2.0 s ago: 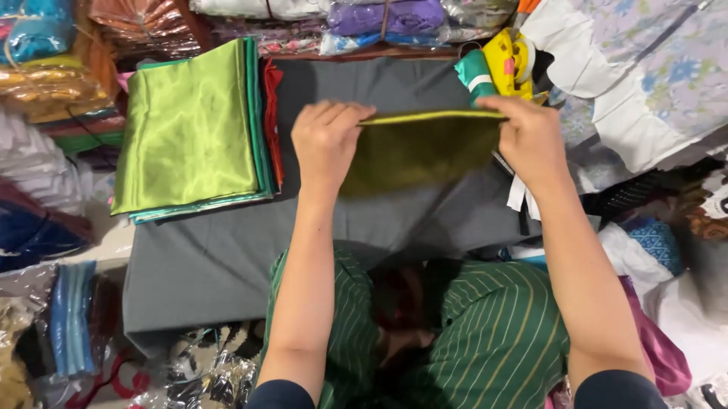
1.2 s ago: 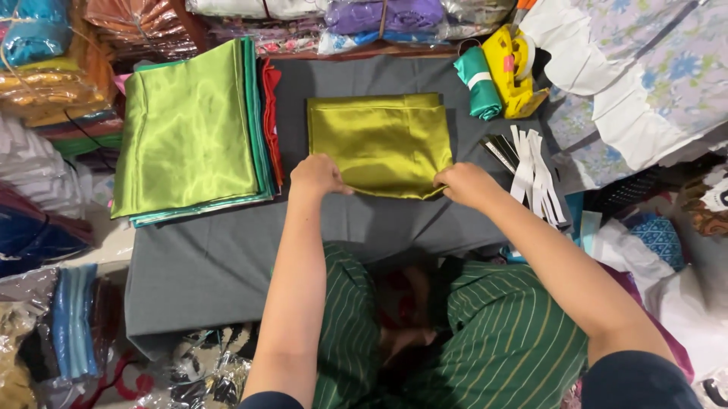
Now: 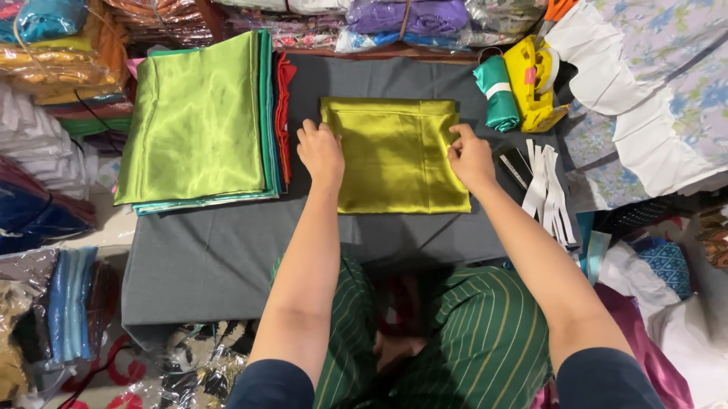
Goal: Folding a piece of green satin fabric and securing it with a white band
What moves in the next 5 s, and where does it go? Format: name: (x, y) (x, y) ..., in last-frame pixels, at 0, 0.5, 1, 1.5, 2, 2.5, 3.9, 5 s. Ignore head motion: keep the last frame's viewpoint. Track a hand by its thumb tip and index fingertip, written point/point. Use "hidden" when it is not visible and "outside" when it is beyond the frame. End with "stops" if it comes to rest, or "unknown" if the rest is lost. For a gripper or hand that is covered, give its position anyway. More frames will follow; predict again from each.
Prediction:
olive green satin fabric: (394, 156) (394, 153) (395, 160) (394, 187) (396, 179) (396, 186) (365, 181) (400, 167)
left hand: (338, 142)/(324, 133) (334, 134)/(327, 130) (348, 166)/(356, 167) (355, 167)/(348, 164) (340, 152)/(317, 148) (341, 153)/(328, 144) (373, 193)/(391, 203) (500, 294)/(501, 262)
right hand: (451, 154)/(452, 134) (450, 155)/(469, 121) (485, 194)/(455, 159) (469, 194)/(456, 180) (452, 163)/(465, 149) (452, 163)/(464, 138) (442, 183)/(450, 154) (420, 100)/(424, 47)

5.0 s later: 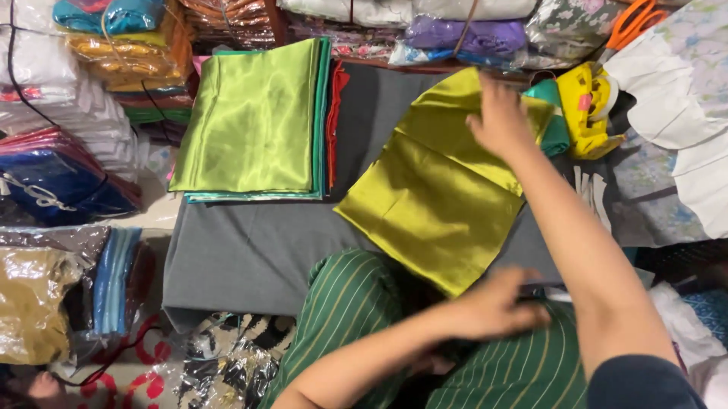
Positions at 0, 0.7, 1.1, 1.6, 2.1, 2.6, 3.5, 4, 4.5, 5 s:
olive green satin fabric: (444, 182) (451, 171) (452, 169) (454, 178) (457, 175) (454, 169) (443, 167) (442, 160) (443, 165) (446, 177)
left hand: (540, 320)/(542, 288) (381, 172)/(361, 168) (375, 179)/(363, 176) (390, 206)/(375, 198) (399, 165)/(375, 164) (397, 142)/(385, 146) (375, 148)/(366, 151) (389, 171)/(367, 170) (391, 210)/(372, 188) (386, 226)/(371, 197)
right hand: (471, 119)/(482, 70) (493, 212)/(524, 198) (499, 203)/(535, 186) (513, 200)/(556, 180) (510, 190)/(544, 183) (512, 164)/(534, 156) (499, 144)/(514, 119) (493, 182)/(527, 173) (506, 209)/(538, 187) (506, 240)/(528, 194)

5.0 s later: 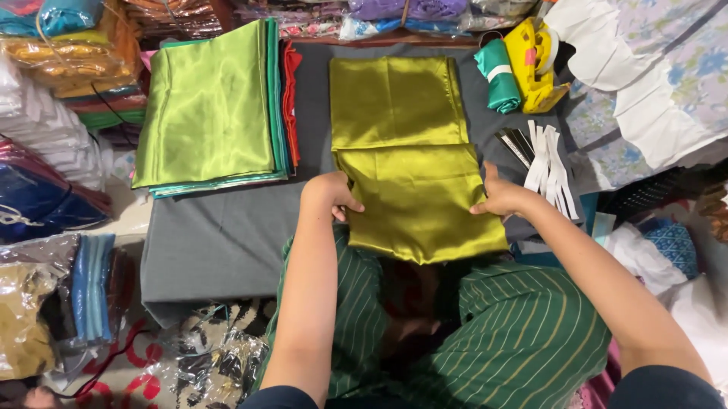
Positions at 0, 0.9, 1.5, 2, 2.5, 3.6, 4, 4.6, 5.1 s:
olive green satin fabric: (407, 157) (406, 158) (410, 157) (430, 171) (466, 162) (400, 217) (394, 211) (395, 217) (395, 202)
left hand: (355, 212)/(339, 186) (366, 162)/(354, 145) (368, 158)/(366, 147) (365, 133)/(364, 112) (354, 180)/(357, 163) (341, 364)/(353, 349) (344, 116)/(330, 109) (339, 104)/(334, 106) (339, 57)/(337, 55)
right hand: (471, 211)/(488, 164) (447, 166)/(436, 145) (463, 166)/(454, 144) (553, 172)/(551, 127) (631, 188)/(607, 167) (480, 376)/(460, 344) (446, 112)/(452, 102) (436, 107)/(453, 84) (452, 67)/(465, 56)

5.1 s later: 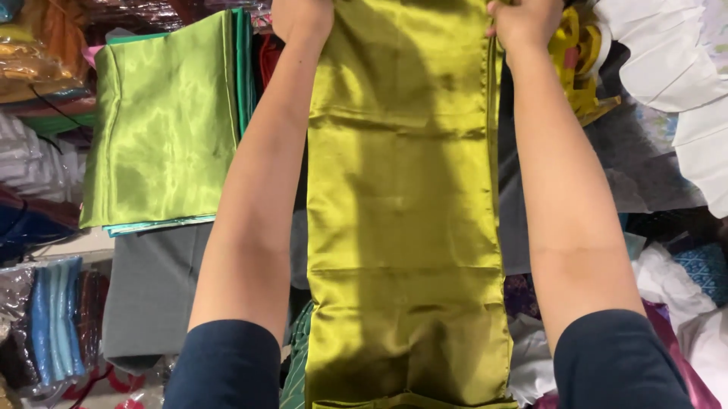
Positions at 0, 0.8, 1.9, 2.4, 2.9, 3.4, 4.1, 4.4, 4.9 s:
olive green satin fabric: (404, 204) (408, 295) (408, 296) (405, 309) (407, 310) (407, 312) (408, 282) (416, 202) (410, 114)
left hand: outside (293, 289)/(318, 278) (286, 263)/(293, 257) (300, 279)/(304, 260) (298, 299)/(308, 283) (296, 315)/(302, 301) (333, 179)/(331, 174) (342, 75)/(335, 62) (370, 58)/(345, 23)
right hand: (489, 14)/outside (543, 309)/(526, 284) (522, 231)/(525, 216) (449, 349)/(457, 317) (484, 346)/(479, 329) (495, 374)/(508, 337) (495, 197)/(524, 165) (514, 101)/(558, 62) (451, 64)/(469, 27)

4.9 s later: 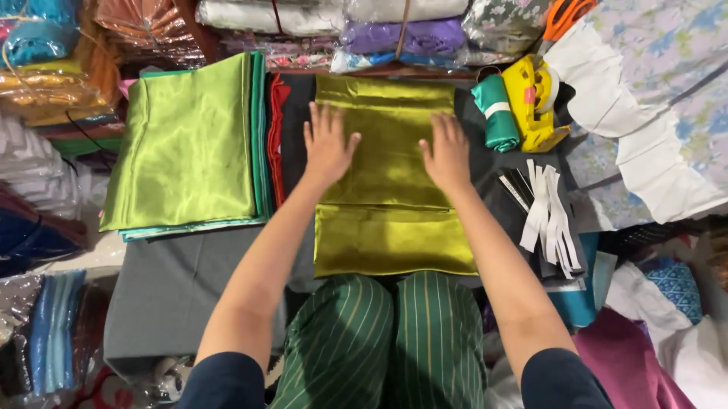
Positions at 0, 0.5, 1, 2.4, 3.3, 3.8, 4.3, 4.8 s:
olive green satin fabric: (389, 176) (391, 188) (390, 193) (391, 202) (399, 194) (391, 179) stops
left hand: (357, 135)/(337, 111) (372, 180)/(362, 155) (336, 226)/(337, 214) (336, 279)/(330, 265) (344, 232)/(345, 205) (334, 227)/(306, 199) (324, 259)/(317, 247) (338, 271)/(337, 231)
right hand: (420, 139)/(432, 113) (412, 165)/(416, 141) (427, 222)/(416, 209) (475, 294)/(469, 254) (460, 238)/(478, 198) (466, 236)/(486, 218) (462, 250)/(489, 220) (443, 266)/(452, 239)

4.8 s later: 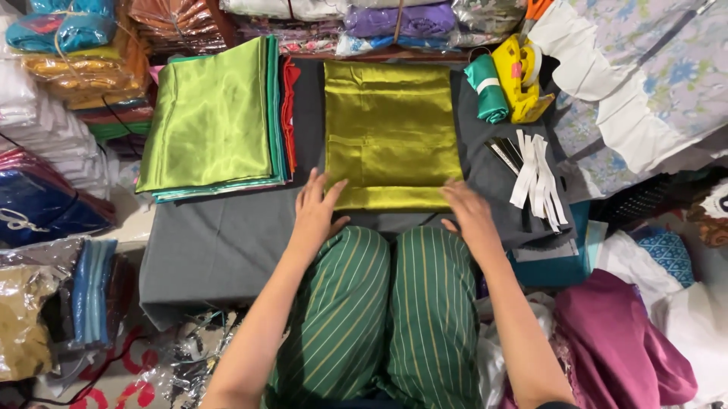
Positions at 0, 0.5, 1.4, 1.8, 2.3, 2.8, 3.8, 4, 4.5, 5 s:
olive green satin fabric: (391, 136) (391, 138) (393, 155) (390, 159) (389, 156) (395, 173) (394, 179) (395, 164) (391, 157) (387, 185)
left hand: (346, 221)/(345, 183) (328, 203)/(338, 193) (326, 156)/(326, 167) (336, 138)/(323, 139) (323, 205)/(314, 158) (336, 152)/(318, 138) (336, 101)/(332, 99) (339, 92)/(334, 79) (359, 186)/(353, 165) (341, 285)/(343, 269)
right hand: (439, 215)/(445, 188) (460, 206)/(444, 188) (478, 174)/(494, 145) (443, 145)/(464, 130) (477, 207)/(490, 161) (457, 159)/(469, 139) (453, 113)/(467, 89) (455, 100)/(472, 77) (428, 183)/(422, 154) (468, 291)/(452, 252)

